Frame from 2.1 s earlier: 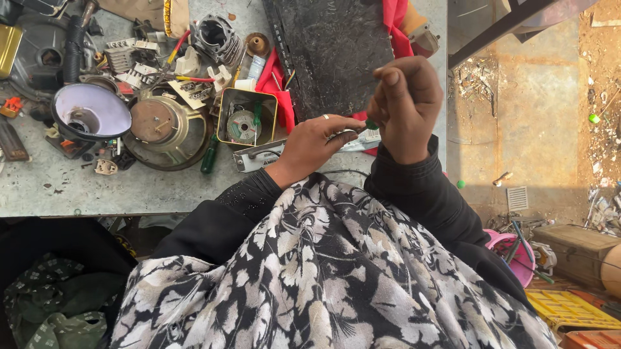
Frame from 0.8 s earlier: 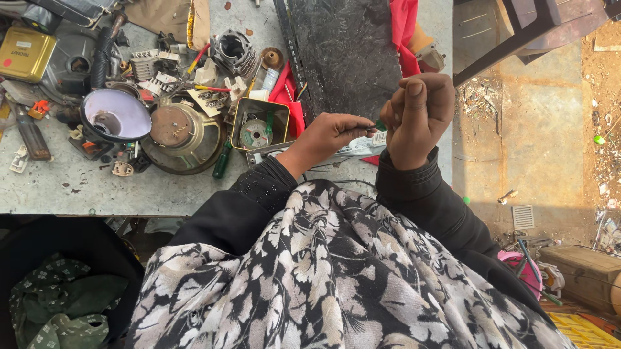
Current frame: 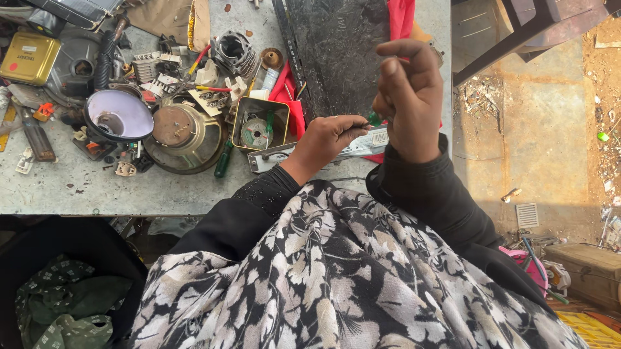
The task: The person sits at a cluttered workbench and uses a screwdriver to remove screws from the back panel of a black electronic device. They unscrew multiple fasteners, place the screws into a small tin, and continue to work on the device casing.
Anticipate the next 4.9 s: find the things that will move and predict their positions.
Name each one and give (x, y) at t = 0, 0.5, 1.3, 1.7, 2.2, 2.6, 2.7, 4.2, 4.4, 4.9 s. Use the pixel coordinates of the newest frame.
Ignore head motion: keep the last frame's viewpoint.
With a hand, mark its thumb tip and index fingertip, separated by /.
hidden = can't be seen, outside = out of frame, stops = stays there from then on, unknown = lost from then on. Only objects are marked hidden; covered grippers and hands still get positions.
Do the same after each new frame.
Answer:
large green-handled screwdriver: (375, 117) (377, 113) (373, 112) (378, 105) (372, 116) (372, 112) (372, 114) (367, 109) (370, 104) (370, 113)
left hand: (365, 133)/(366, 119) (364, 130)/(363, 121) (360, 129)/(360, 118) (360, 127)/(358, 117) (359, 129)/(356, 119) (356, 130)/(358, 117) (357, 128)/(357, 119) (354, 126)/(350, 118) (354, 126)/(354, 115) (356, 130)/(351, 119)
right hand: (395, 65)/(387, 56) (390, 59)/(382, 56) (373, 96)/(388, 89) (380, 91)/(400, 74) (370, 113)/(376, 83) (381, 110)/(379, 86) (375, 100)/(378, 79) (374, 99)/(372, 79) (370, 91)/(373, 69) (366, 99)/(379, 83)

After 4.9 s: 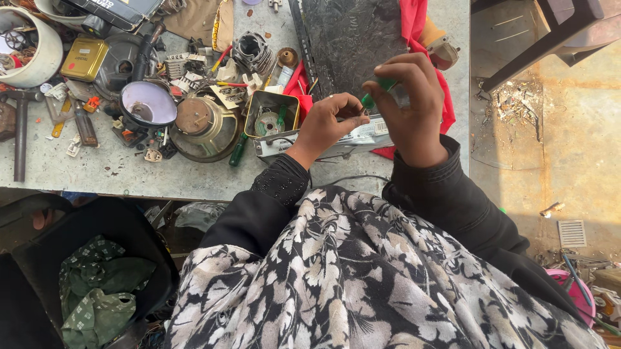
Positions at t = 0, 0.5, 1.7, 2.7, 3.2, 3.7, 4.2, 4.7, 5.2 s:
large green-handled screwdriver: (371, 98) (376, 95) (387, 99) (439, 75) (417, 115) (419, 116) (414, 86) (399, 114) (397, 115)
silver DVD player with black cord: (357, 136) (358, 134) (361, 140) (361, 134) (363, 136) (364, 136) (353, 139) (373, 150) (377, 149)
left hand: (366, 121)/(361, 111) (364, 117)/(362, 111) (368, 126)/(367, 114) (349, 118)/(357, 113) (279, 85)/(277, 72) (196, 115)/(190, 103) (290, 155)/(290, 142) (197, 129)/(195, 122) (193, 125)/(192, 126)
right hand: (367, 85)/(377, 67) (377, 84)/(385, 61) (387, 89)/(402, 54) (425, 80)/(443, 44) (394, 100)/(385, 82) (397, 102)/(388, 85) (405, 86)/(403, 63) (378, 105)/(367, 87) (377, 107)/(366, 88)

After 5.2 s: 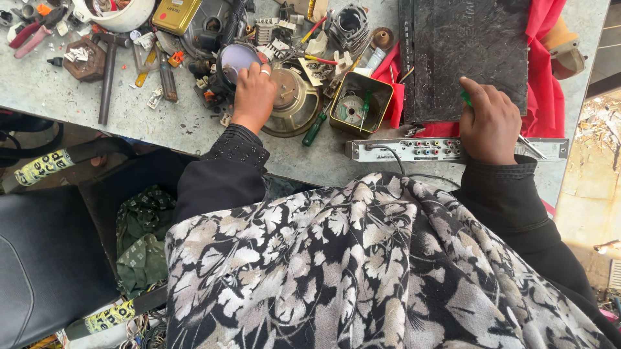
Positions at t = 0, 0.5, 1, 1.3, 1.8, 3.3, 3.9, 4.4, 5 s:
large green-handled screwdriver: (492, 119) (491, 117) (489, 118) (489, 118) (489, 118) (358, 108) (328, 114) (329, 124) (336, 106)
silver DVD player with black cord: (456, 150) (456, 150) (456, 150) (456, 150) (456, 150) (444, 128) (447, 128) (444, 134) (420, 141)
left hand: (267, 85)/(266, 85) (272, 78)/(275, 79) (283, 81)/(280, 78) (281, 79)/(280, 75) (283, 81)/(277, 79) (370, 146)/(356, 121) (374, 146)/(360, 121) (355, 135)/(364, 127) (352, 116)/(359, 115)
right hand: (470, 106)/(465, 83) (469, 106)/(462, 85) (467, 106)/(460, 85) (467, 107)/(460, 84) (466, 106)/(460, 84) (392, 57)/(382, 82) (324, 100)/(324, 104) (335, 91)/(323, 100) (347, 62)/(333, 68)

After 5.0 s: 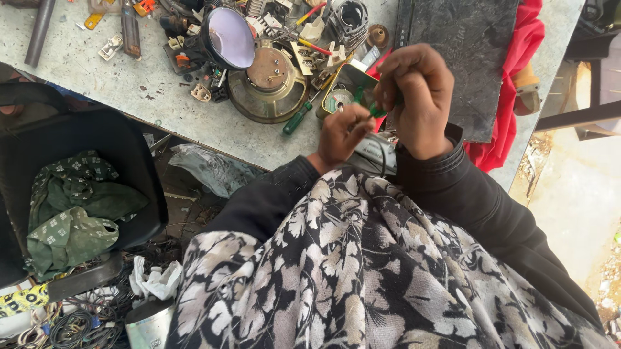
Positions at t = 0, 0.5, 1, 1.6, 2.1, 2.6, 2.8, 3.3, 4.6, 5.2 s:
large green-handled screwdriver: (377, 111) (377, 99) (375, 99) (407, 115) hidden hidden hidden (434, 119) (424, 119) (433, 106)
silver DVD player with black cord: (412, 161) (418, 150) (384, 142) (374, 164) hidden hidden hidden hidden hidden hidden
left hand: (368, 123)/(370, 123) (340, 88)/(362, 104) (365, 115)/(366, 115) (359, 137)/(365, 121) (358, 149)/(360, 132) (361, 153)/(359, 125) (364, 154)/(361, 120) (376, 124)/(379, 98) (376, 138)/(376, 102) (387, 139)/(385, 122)
right hand: (404, 71)/(389, 73) (399, 71)/(385, 72) (380, 88)/(366, 92) (396, 120)/(381, 122) (402, 108)/(387, 107) (398, 96)/(383, 89) (404, 107)/(387, 88) (424, 126)/(425, 61) (418, 140)/(433, 109) (424, 121)/(442, 104)

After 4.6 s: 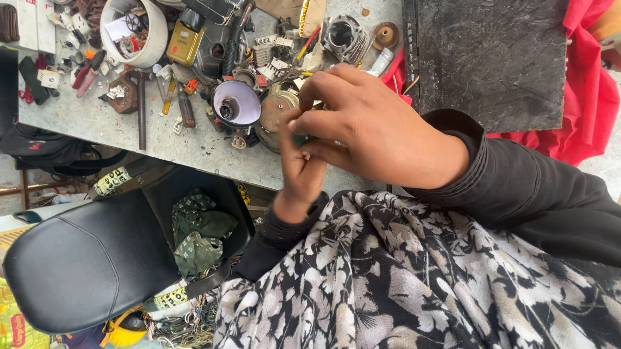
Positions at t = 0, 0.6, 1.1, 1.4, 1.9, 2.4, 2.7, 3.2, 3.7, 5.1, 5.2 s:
large green-handled screwdriver: (301, 139) (303, 123) (306, 112) (298, 122) (336, 123) (502, 166) (531, 182) (513, 157) (496, 142) (433, 168) (433, 168)
silver DVD player with black cord: hidden hidden hidden hidden (418, 170) (424, 163) (420, 148) (417, 137) (416, 138) (414, 151) (410, 148)
left hand: (324, 145)/(308, 112) (342, 138)/(341, 117) (340, 118)/(335, 109) (337, 120)/(326, 105) (354, 186)/(337, 139) (344, 168)/(338, 136) (353, 156)/(371, 133) (403, 151)/(420, 121) (408, 146)/(429, 123) (429, 153)/(440, 145) (429, 153)/(440, 142)
right hand: (312, 156)/(298, 128) (306, 138)/(304, 119) (311, 128)/(306, 111) (311, 139)/(301, 116) (357, 126)/(354, 90) (517, 203)/(531, 178) (545, 206)/(574, 192) (530, 156)/(566, 152) (521, 141)/(559, 127) (476, 151)/(451, 147) (478, 157)/(452, 154)

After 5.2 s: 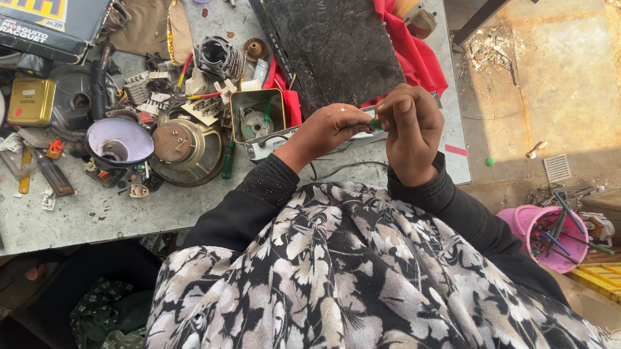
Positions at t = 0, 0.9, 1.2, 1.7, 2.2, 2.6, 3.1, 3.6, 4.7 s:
large green-handled screwdriver: (376, 123) (381, 116) (384, 117) (392, 111) (383, 118) (386, 105) (380, 116) (387, 99) (389, 112)
silver DVD player with black cord: (349, 134) (351, 133) (348, 136) (341, 128) (341, 121) (342, 122) (341, 126) (343, 121) (350, 126)
left hand: (365, 132)/(370, 122) (367, 127)/(369, 119) (368, 129)/(370, 119) (363, 126)/(366, 115) (366, 118)/(369, 107) (364, 114)/(367, 105) (365, 117)/(370, 106) (364, 112)/(370, 103) (372, 121)/(375, 108)
right hand: (405, 99)/(386, 109) (377, 121)/(396, 103) (385, 120)/(408, 110) (389, 120)/(411, 105) (392, 130)/(401, 113) (382, 113)/(408, 103) (391, 125)/(386, 110) (388, 106)/(407, 98) (404, 130)/(400, 108)

